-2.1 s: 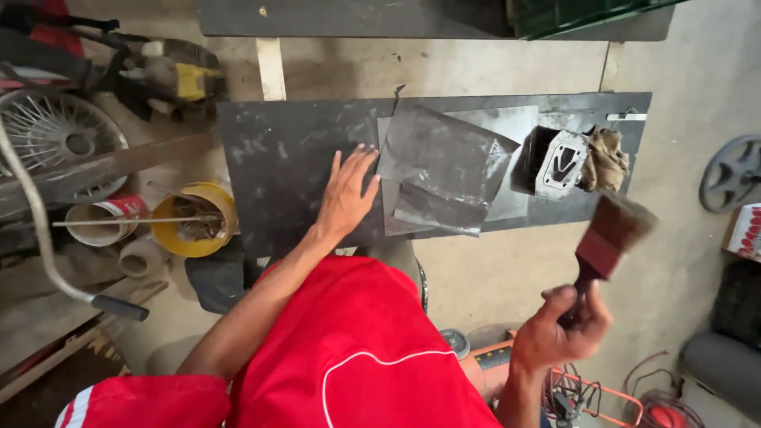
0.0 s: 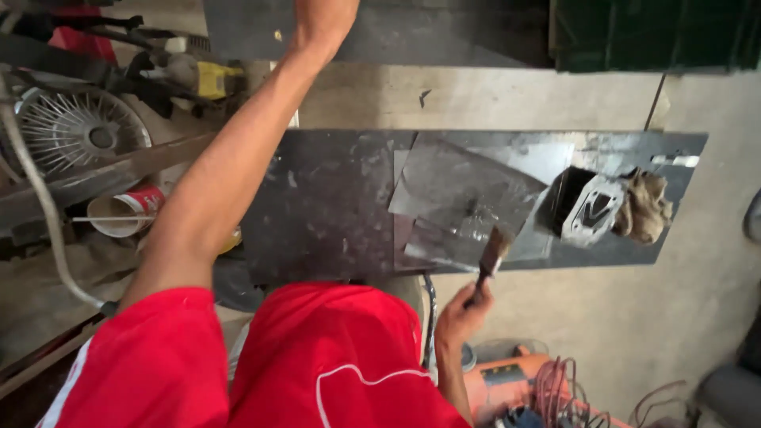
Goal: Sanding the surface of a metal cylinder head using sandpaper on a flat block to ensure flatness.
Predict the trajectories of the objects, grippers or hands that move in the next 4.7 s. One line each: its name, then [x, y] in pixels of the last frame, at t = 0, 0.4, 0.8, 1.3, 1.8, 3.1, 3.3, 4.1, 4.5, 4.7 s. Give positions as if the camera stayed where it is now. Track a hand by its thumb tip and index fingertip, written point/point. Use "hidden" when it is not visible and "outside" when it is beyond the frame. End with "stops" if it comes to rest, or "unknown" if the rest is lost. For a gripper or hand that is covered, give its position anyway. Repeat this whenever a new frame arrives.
paintbrush with dark red handle: [491, 258] [498, 241] outside hidden hidden hidden hidden hidden hidden hidden
finned metal cylinder head: [587, 207] [587, 207] [587, 207] [587, 207] [588, 212] [531, 309] [517, 315] [496, 214] [493, 232] [469, 217]
dark sandpaper sheet: [466, 196] [466, 196] [466, 196] [466, 196] [466, 196] [466, 196] [466, 196] [465, 212] [462, 215] [469, 212]
right hand: [482, 295]/[495, 292] [482, 278]/[497, 274] outside [496, 161]/[505, 153] [559, 217]/[625, 226] [602, 322]/[579, 282] [544, 302]/[544, 277] [469, 209]/[531, 207] [467, 223]/[528, 217] [439, 235]/[496, 220]

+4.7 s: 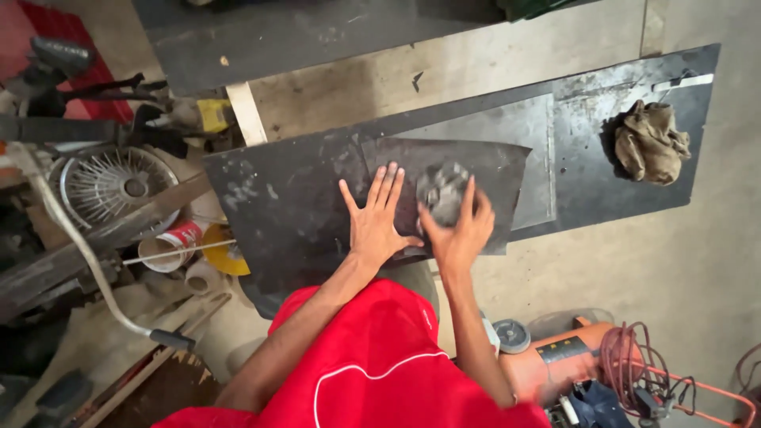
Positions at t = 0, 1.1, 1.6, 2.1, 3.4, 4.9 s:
finned metal cylinder head: [445, 194] [447, 184] [468, 158] [484, 201] [466, 176] [444, 206]
left hand: [418, 246]/[401, 173] [423, 246]/[402, 174] [430, 242]/[400, 172] [431, 243]/[424, 168] [428, 246]/[429, 170] [420, 247]/[412, 163]
right hand: [421, 218]/[474, 190] [422, 210]/[476, 177] [446, 222]/[487, 169] [462, 197]/[495, 174] [435, 194]/[456, 168] [421, 236]/[457, 191]

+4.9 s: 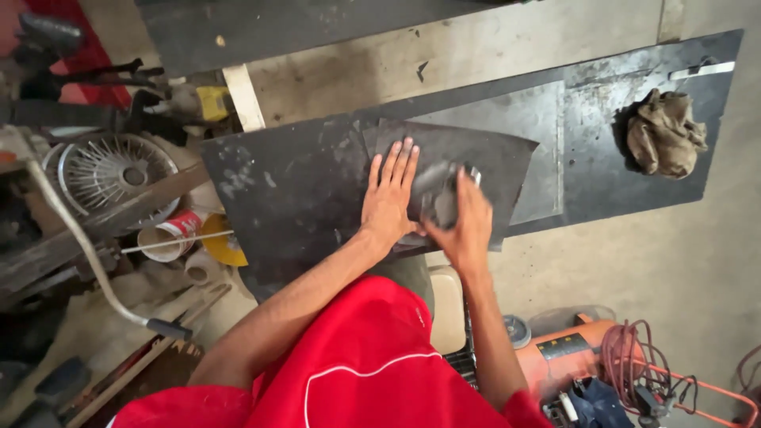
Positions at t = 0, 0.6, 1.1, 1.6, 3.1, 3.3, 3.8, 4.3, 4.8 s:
finned metal cylinder head: [446, 196] [473, 161] [453, 204] [480, 163] [460, 196] [465, 154] [469, 197] [474, 155] [458, 189]
right hand: [421, 227]/[460, 180] [428, 187]/[484, 147] [441, 217]/[493, 184] [436, 175]/[495, 144] [444, 205]/[498, 175] [425, 189]/[477, 155] [453, 196]/[512, 169] [428, 191]/[479, 153] [438, 202]/[486, 164]

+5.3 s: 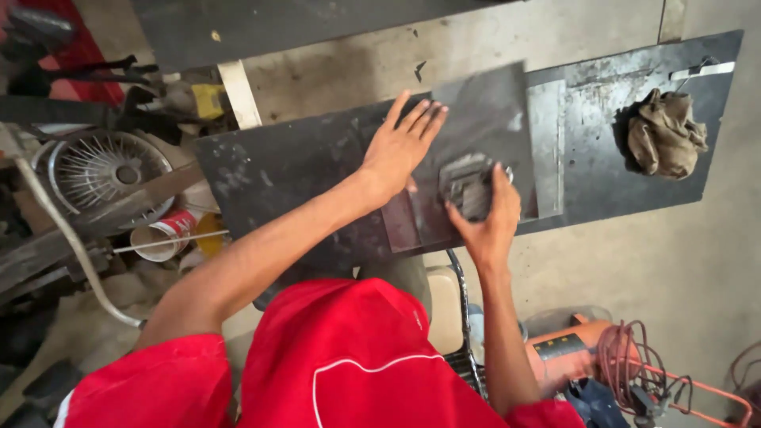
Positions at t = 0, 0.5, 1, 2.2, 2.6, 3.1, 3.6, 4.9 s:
finned metal cylinder head: [471, 188] [478, 177] [498, 192] [468, 164] [468, 183] [488, 198] [490, 176] [470, 177]
dark sandpaper sheet: [471, 140] [481, 147] [481, 147] [471, 142] [463, 150] [455, 157] [457, 162] [448, 160]
left hand: [421, 197]/[440, 112] [416, 223]/[420, 139] [407, 231]/[410, 148] [410, 214]/[445, 126] [413, 213]/[446, 126] [418, 212]/[432, 130] [419, 215]/[429, 130] [443, 234]/[411, 180]
right hand: [447, 193]/[504, 156] [454, 175]/[518, 151] [460, 199]/[527, 178] [425, 195]/[487, 167] [440, 202]/[503, 182] [456, 206]/[520, 188] [461, 169]/[528, 153] [446, 185]/[508, 160]

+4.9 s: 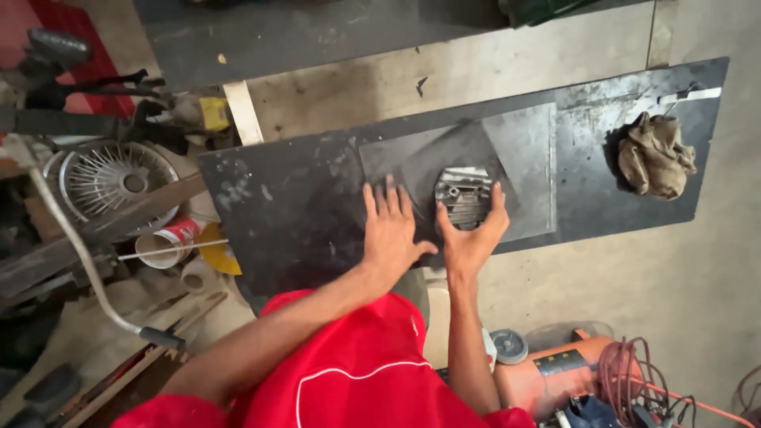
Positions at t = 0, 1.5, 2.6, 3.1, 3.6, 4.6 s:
finned metal cylinder head: [464, 197] [452, 193] [458, 211] [486, 158] [459, 206] [464, 207]
dark sandpaper sheet: [442, 182] [470, 172] stops
left hand: [438, 252]/[408, 199] [414, 221]/[438, 141] stops
right hand: [441, 205]/[501, 183] [425, 216]/[485, 193] [447, 208]/[505, 192] [441, 170]/[503, 153] [451, 209]/[509, 193] [454, 205]/[513, 187]

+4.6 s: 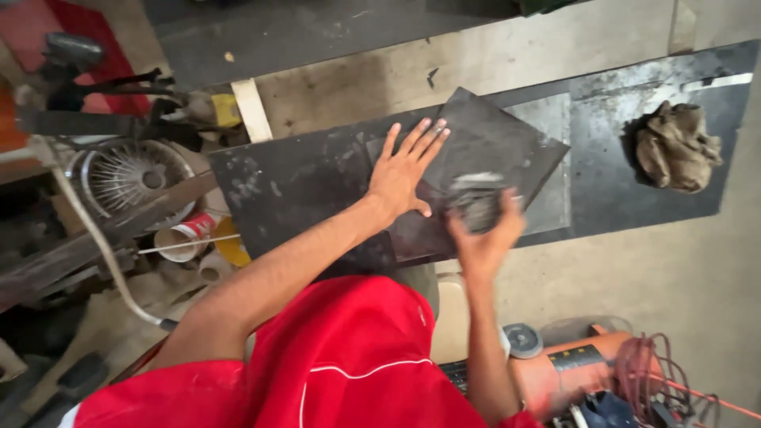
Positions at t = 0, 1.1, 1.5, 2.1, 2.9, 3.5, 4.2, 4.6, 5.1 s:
finned metal cylinder head: [478, 202] [496, 155] [477, 170] [485, 163] [466, 201] [472, 172] [475, 175] [484, 181] [469, 174]
right hand: [467, 200]/[529, 181] [459, 166]/[523, 143] [437, 199]/[494, 172] [447, 182]/[504, 157] [454, 215]/[508, 186] [469, 211]/[483, 135] [452, 184]/[482, 160] [475, 168]/[507, 149] [444, 185]/[473, 159]

